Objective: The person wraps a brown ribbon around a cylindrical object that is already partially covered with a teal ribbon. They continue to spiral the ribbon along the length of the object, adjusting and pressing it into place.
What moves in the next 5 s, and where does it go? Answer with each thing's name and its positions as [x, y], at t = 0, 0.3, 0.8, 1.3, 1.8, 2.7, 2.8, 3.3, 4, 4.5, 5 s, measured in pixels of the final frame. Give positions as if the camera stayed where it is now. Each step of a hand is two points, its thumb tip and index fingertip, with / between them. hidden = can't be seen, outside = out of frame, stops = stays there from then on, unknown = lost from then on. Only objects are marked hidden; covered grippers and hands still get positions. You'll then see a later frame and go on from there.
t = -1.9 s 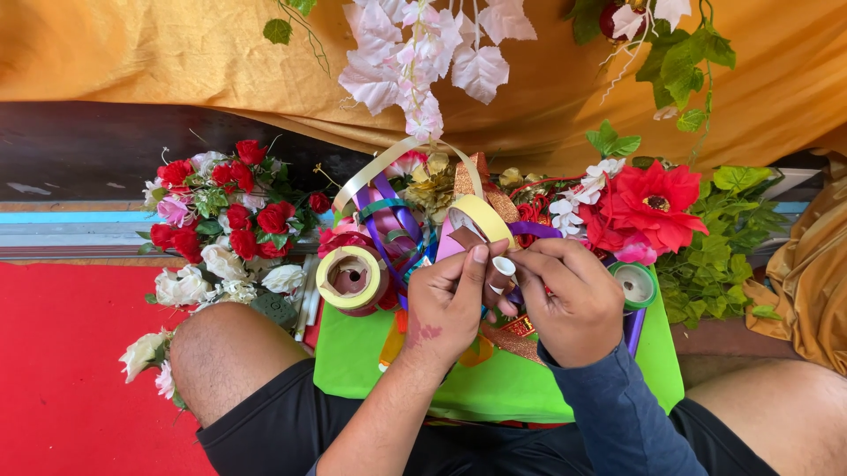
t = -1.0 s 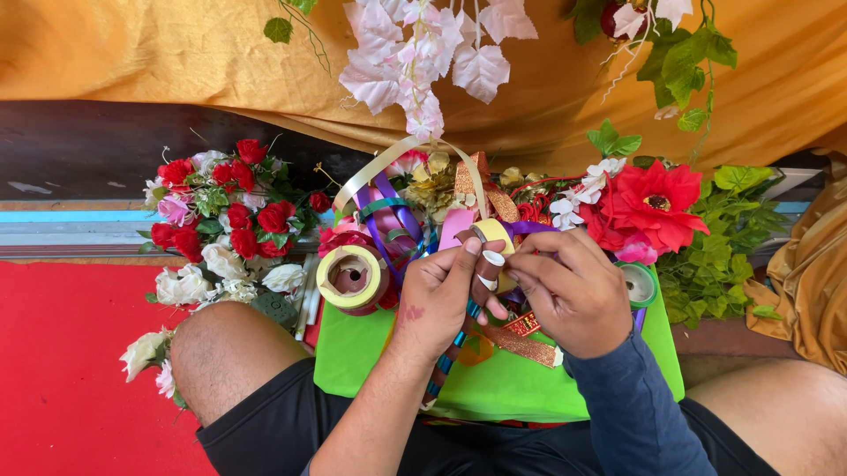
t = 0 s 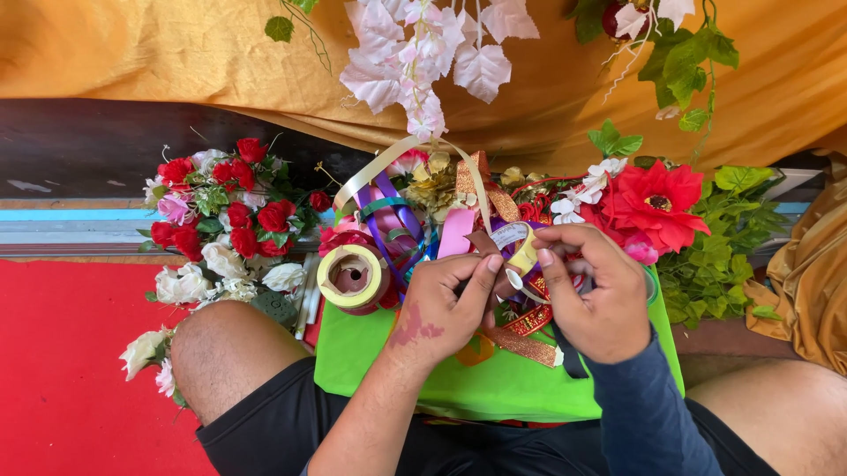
ribbon-wrapped tube: [495, 296] [507, 300] [503, 316] [501, 327] [503, 316] [468, 308] [475, 318] [474, 339] [477, 333] [502, 322] [483, 331]
brown ribbon: [487, 249] [494, 252] [507, 259] [516, 269] [502, 260] [459, 237] [471, 242] [485, 248] [482, 248] [499, 257] [487, 248]
left hand: [496, 259]/[497, 313] [506, 261]/[499, 309] [535, 273]/[518, 315] [537, 295]/[526, 312] [523, 282]/[535, 290] [461, 241]/[497, 243] [468, 245]/[504, 251] [489, 251]/[529, 257] [486, 255]/[524, 264] [511, 267]/[529, 302] [488, 252]/[528, 270]
right hand: [543, 248]/[537, 238] [530, 265]/[531, 254] [541, 264]/[539, 263] [553, 261]/[545, 267] [574, 242]/[582, 234] [519, 267]/[525, 230] [544, 255]/[540, 243] [536, 256]/[546, 246] [529, 277]/[541, 236] [546, 281]/[543, 272] [548, 270]/[549, 268]

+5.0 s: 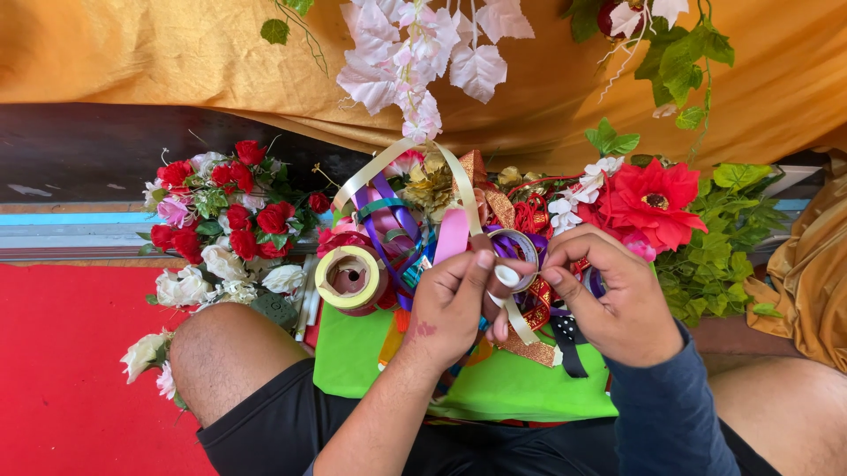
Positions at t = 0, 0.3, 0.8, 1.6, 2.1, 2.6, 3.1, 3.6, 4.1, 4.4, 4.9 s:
ribbon-wrapped tube: [479, 331] [473, 330] [478, 310] [479, 310] [480, 310] [481, 314] [478, 331] [483, 317] stops
brown ribbon: [483, 247] [465, 257] [453, 242] [451, 242] [450, 242] [451, 244] [454, 243] [453, 243] [447, 242] stops
left hand: [484, 251]/[524, 269] [454, 239]/[495, 240] [453, 240]/[490, 250] [454, 241]/[490, 255] [451, 235]/[483, 269] [457, 241]/[493, 259] [457, 242]/[495, 248] [451, 242]/[488, 244] [447, 240]/[479, 249] [448, 250]/[480, 231] [448, 249]/[482, 241]
right hand: [544, 269]/[545, 267] [496, 280]/[496, 282] [493, 274]/[491, 275] [491, 270]/[493, 270] [488, 271]/[494, 272] [494, 273]/[499, 271] [504, 274]/[501, 268] [499, 280]/[497, 288] [494, 284]/[492, 300] [493, 282]/[490, 293] [491, 281]/[488, 284]

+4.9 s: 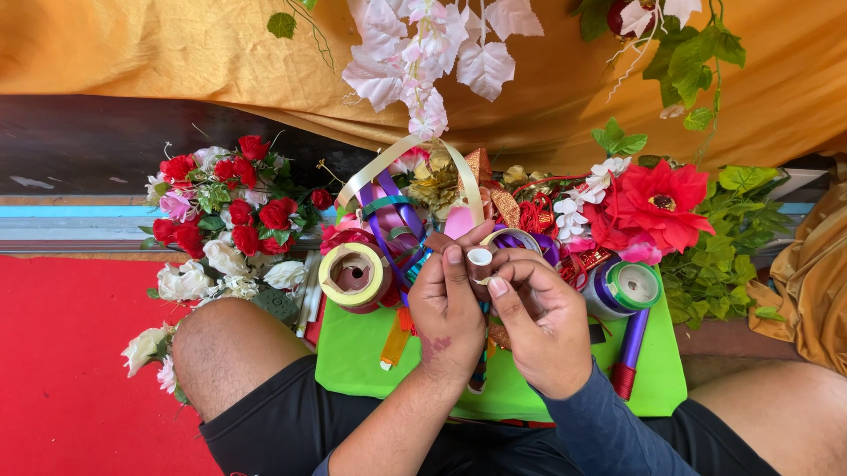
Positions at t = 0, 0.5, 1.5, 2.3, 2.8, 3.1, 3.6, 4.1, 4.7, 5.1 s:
ribbon-wrapped tube: [486, 313] [485, 312] [490, 308] [485, 337] [484, 340] [477, 338] [468, 338] [470, 335] [495, 310] [512, 305]
yellow masking tape roll: [511, 258] [511, 258] [511, 258] [511, 258] [511, 258] [511, 258] [510, 262] [543, 219] [509, 233] [501, 235]
brown ribbon: [446, 245] [444, 246] [460, 244] [473, 244] [479, 244] [484, 270] [477, 270] [480, 269] [482, 245] [493, 251]
left hand: [453, 248]/[487, 241] [453, 250]/[486, 240] [467, 247]/[498, 266] [479, 234]/[512, 269] [479, 244]/[516, 258] [476, 248]/[510, 269] [468, 243]/[498, 270] [466, 239]/[510, 252] [495, 254]/[513, 298] [509, 271]/[503, 314]
right hand: [495, 281]/[493, 285] [494, 280]/[494, 283] [496, 283]/[503, 265] [502, 292]/[505, 281] [512, 276]/[510, 268] [565, 251]/[561, 240] [533, 296]/[529, 289] [541, 259]/[547, 251] [517, 281]/[522, 272] [526, 262]/[529, 250]

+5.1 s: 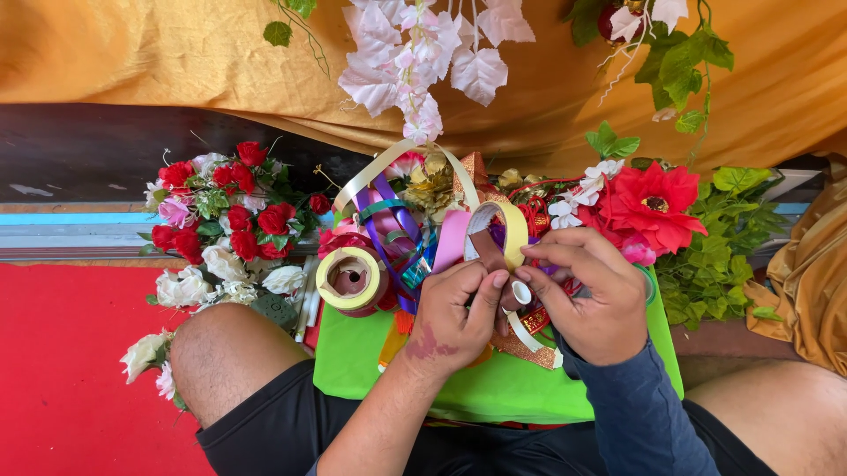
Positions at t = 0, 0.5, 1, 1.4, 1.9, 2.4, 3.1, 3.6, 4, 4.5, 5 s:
ribbon-wrapped tube: [508, 305] [513, 306] [514, 306] [499, 306] [519, 310] [523, 322] [504, 308] [512, 309] stops
brown ribbon: [488, 253] [492, 256] [494, 256] [484, 249] [498, 256] [503, 269] [481, 255] [489, 259] [486, 258] [487, 259] [491, 264]
left hand: [504, 272]/[500, 314] [505, 276]/[491, 311] [509, 272]/[493, 312] [495, 261]/[501, 309] [513, 280]/[502, 314] [516, 300]/[498, 324] [489, 272]/[491, 316] [503, 272]/[505, 321] [509, 275]/[499, 317] [509, 279]/[496, 316] [513, 287]/[500, 321]
right hand: [521, 263]/[524, 251] [520, 263]/[527, 263] [528, 253]/[526, 258] [524, 259]/[525, 246] [527, 259]/[529, 264] [531, 266]/[532, 267] [522, 270]/[534, 251] [527, 261]/[530, 267] [533, 260]/[533, 264] [538, 261]/[539, 261] [536, 276]/[583, 226]

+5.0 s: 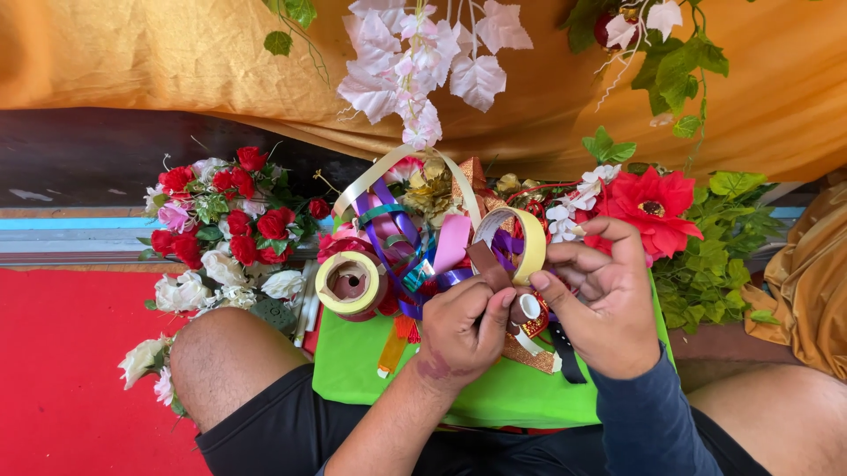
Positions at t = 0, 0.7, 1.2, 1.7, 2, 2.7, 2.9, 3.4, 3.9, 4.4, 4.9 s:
ribbon-wrapped tube: [516, 315] [459, 328] [480, 342] [478, 343] [478, 343] [477, 339] [477, 336] [483, 323] [478, 346] stops
yellow masking tape roll: [510, 246] [522, 263] stops
brown ribbon: [490, 267] [445, 242] [481, 254] [476, 252] [476, 252] [467, 247] [462, 246] [456, 248] [471, 250] stops
left hand: [512, 290]/[499, 323] [443, 246]/[487, 251] [483, 264]/[524, 265] [477, 258]/[519, 264] [476, 260]/[518, 268] [467, 253]/[511, 258] [465, 252]/[507, 251] [465, 256]/[500, 246] [460, 246]/[515, 249] [462, 247]/[514, 249] [456, 251]/[506, 253]
right hand: [535, 279]/[581, 229] [518, 287]/[515, 247] [543, 260]/[540, 254] [538, 258]/[542, 250] [533, 263]/[540, 248] [529, 280]/[530, 279] [521, 281]/[519, 281] [506, 287]/[504, 289] [508, 290]/[502, 292] [506, 297]/[505, 298] [494, 298]/[491, 305]

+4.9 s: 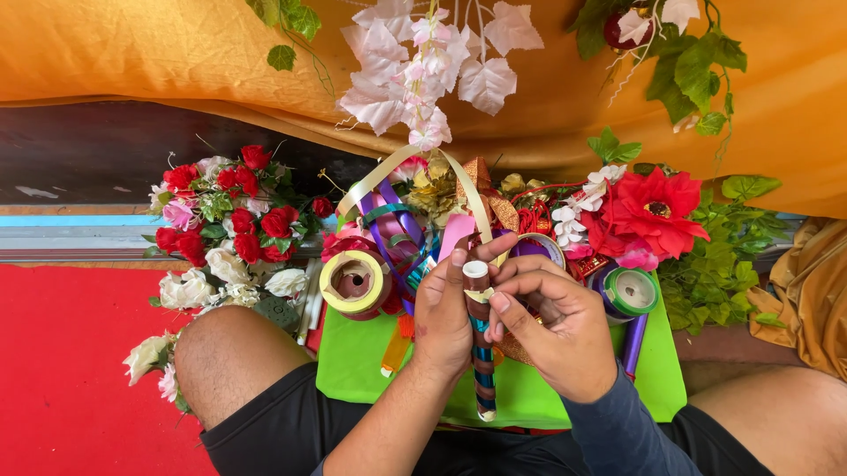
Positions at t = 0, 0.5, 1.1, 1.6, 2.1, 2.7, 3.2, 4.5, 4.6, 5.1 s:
ribbon-wrapped tube: [482, 344] [482, 340] [512, 311] [510, 301] [502, 295] [493, 362] [527, 322] [492, 341] [487, 337] [492, 306]
brown ribbon: [467, 249] [466, 247] [498, 256] [498, 259] [481, 249] [503, 273] [507, 263] [460, 254] [455, 250] [450, 259]
left hand: [459, 250]/[509, 253] [459, 250]/[506, 256] [515, 287]/[497, 307] [512, 283]/[509, 291] [494, 267]/[496, 289] [521, 294]/[515, 297] [532, 290]/[530, 288] [482, 263]/[485, 271] [475, 259]/[477, 264] [476, 267]/[481, 247]
right hand: [496, 298]/[493, 304] [497, 300]/[495, 304] [540, 276]/[571, 262] [540, 290]/[582, 260] [516, 297]/[564, 258] [546, 316]/[573, 255] [554, 305]/[587, 246] [564, 266]/[568, 247] [541, 275]/[541, 273] [505, 285]/[510, 282]

